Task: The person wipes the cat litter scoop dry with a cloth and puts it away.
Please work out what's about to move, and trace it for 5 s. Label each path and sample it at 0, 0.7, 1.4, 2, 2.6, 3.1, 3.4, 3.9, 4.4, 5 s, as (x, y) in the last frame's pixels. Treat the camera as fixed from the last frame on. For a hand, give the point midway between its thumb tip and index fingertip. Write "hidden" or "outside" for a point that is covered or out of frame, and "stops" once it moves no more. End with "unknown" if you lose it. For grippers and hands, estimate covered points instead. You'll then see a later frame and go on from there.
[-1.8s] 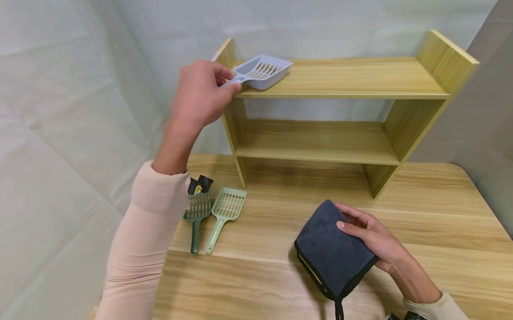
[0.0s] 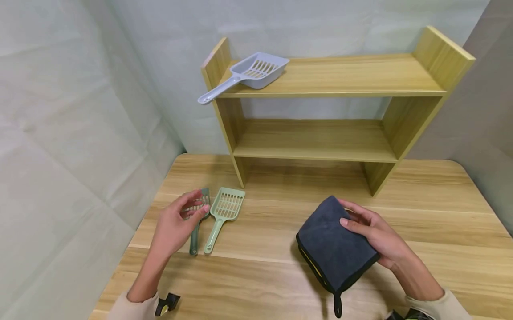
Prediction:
light green litter scoop: (224, 212) (225, 211) (234, 212) (265, 209) (302, 209) (307, 215) stops
left hand: (196, 200) (207, 227) (208, 227) (237, 218) (277, 213) (288, 220) (284, 220) (286, 223) (294, 225) (286, 222)
right hand: (330, 211) (330, 212) (330, 212) (332, 212) (330, 211) (326, 208) (331, 206) (319, 209) (312, 213) (324, 209)

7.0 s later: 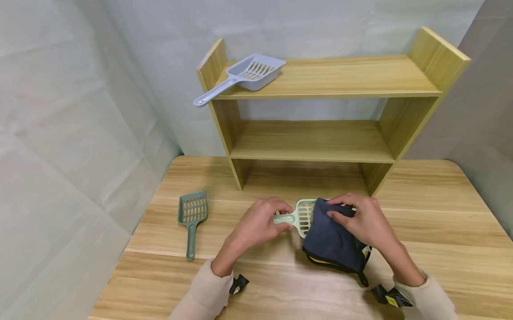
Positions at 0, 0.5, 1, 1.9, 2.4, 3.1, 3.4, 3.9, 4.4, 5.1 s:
light green litter scoop: (303, 218) (302, 220) (302, 213) (302, 216) (303, 213) (303, 213) (302, 216) (300, 209) (285, 194) (298, 202)
dark navy folded cloth: (334, 238) (327, 243) (332, 237) (324, 244) (329, 240) (329, 241) (325, 245) (332, 237) (344, 220) (340, 221)
left hand: (284, 223) (291, 226) (281, 219) (287, 222) (282, 220) (281, 219) (286, 222) (277, 215) (260, 202) (269, 207)
right hand: (320, 210) (312, 215) (320, 210) (311, 216) (317, 214) (316, 215) (310, 218) (321, 210) (341, 192) (332, 189)

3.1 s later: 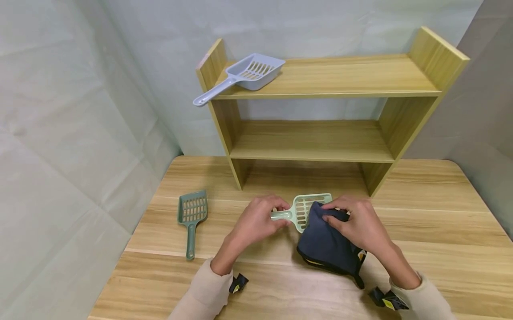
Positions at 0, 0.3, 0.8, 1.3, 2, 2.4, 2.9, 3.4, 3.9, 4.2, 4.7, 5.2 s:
light green litter scoop: (302, 212) (301, 216) (299, 209) (284, 194) (297, 201) (302, 201) (301, 198) (290, 196) (298, 197) (303, 198) (300, 198) (290, 196)
dark navy folded cloth: (329, 241) (324, 244) (331, 236) (344, 219) (340, 221) (328, 227) (322, 229) (334, 219) (326, 222) (319, 228) (323, 227) (336, 219)
left hand: (281, 219) (286, 222) (277, 215) (259, 202) (269, 207) (275, 208) (275, 206) (264, 202) (272, 204) (277, 206) (273, 206) (263, 202)
right hand: (315, 214) (309, 218) (321, 210) (340, 191) (332, 188) (323, 193) (323, 196) (335, 192) (327, 194) (322, 198) (323, 197) (336, 191)

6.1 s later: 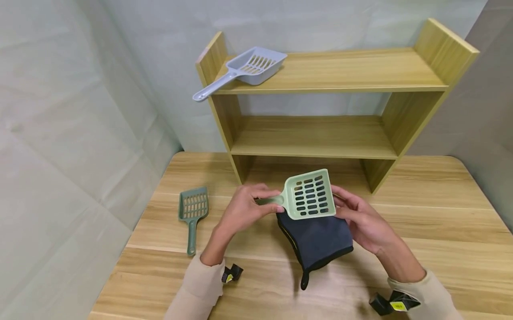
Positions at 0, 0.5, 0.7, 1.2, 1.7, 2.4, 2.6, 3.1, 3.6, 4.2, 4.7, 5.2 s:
light green litter scoop: (301, 196) (290, 190) (290, 190) (297, 193) (301, 194) (290, 200) (292, 202) (301, 213) (300, 214) (303, 217) (298, 214) (285, 189)
dark navy folded cloth: (317, 230) (332, 222) (333, 222) (325, 226) (322, 229) (341, 211) (341, 211) (336, 223) (336, 225) (338, 227) (339, 223) (333, 221)
left hand: (274, 203) (264, 198) (264, 197) (270, 201) (273, 203) (263, 205) (265, 207) (273, 215) (272, 214) (275, 219) (270, 215) (259, 199)
right hand: (319, 200) (330, 193) (331, 192) (323, 196) (320, 199) (337, 189) (337, 189) (323, 196) (321, 198) (320, 200) (325, 196) (328, 195)

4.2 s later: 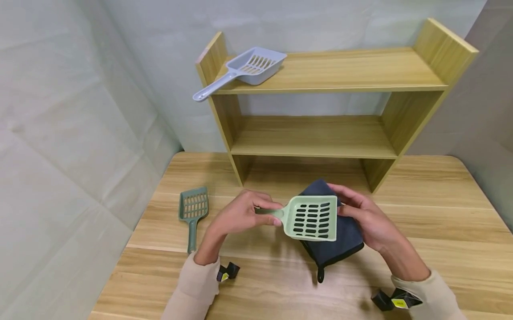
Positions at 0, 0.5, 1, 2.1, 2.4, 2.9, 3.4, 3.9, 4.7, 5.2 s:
light green litter scoop: (303, 217) (298, 213) (285, 189) (298, 181) (294, 182) (289, 182) (297, 182) (291, 180) stops
dark navy folded cloth: (337, 227) (339, 222) (333, 221) (304, 235) (309, 234) (313, 228) (302, 233) (306, 227) (298, 223) (305, 226)
left hand: (275, 218) (270, 214) (259, 199) (272, 196) (268, 196) (263, 195) (270, 196) (266, 193) stops
right hand: (320, 199) (325, 196) (328, 195) (311, 209) (314, 206) (321, 203) (310, 210) (314, 203) (310, 207) (312, 201)

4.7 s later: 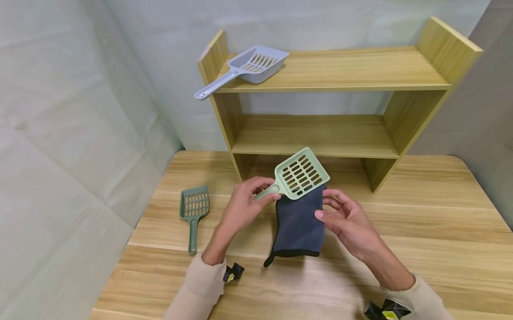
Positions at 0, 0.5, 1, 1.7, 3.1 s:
light green litter scoop: (295, 178) (293, 178) (289, 179) (281, 178) (268, 159)
dark navy folded cloth: (299, 222) (307, 226) (319, 219) (328, 212) (335, 221)
left hand: (270, 192) (268, 192) (264, 192) (253, 192) (236, 174)
right hand: (311, 206) (313, 201) (323, 193) (332, 192) (340, 198)

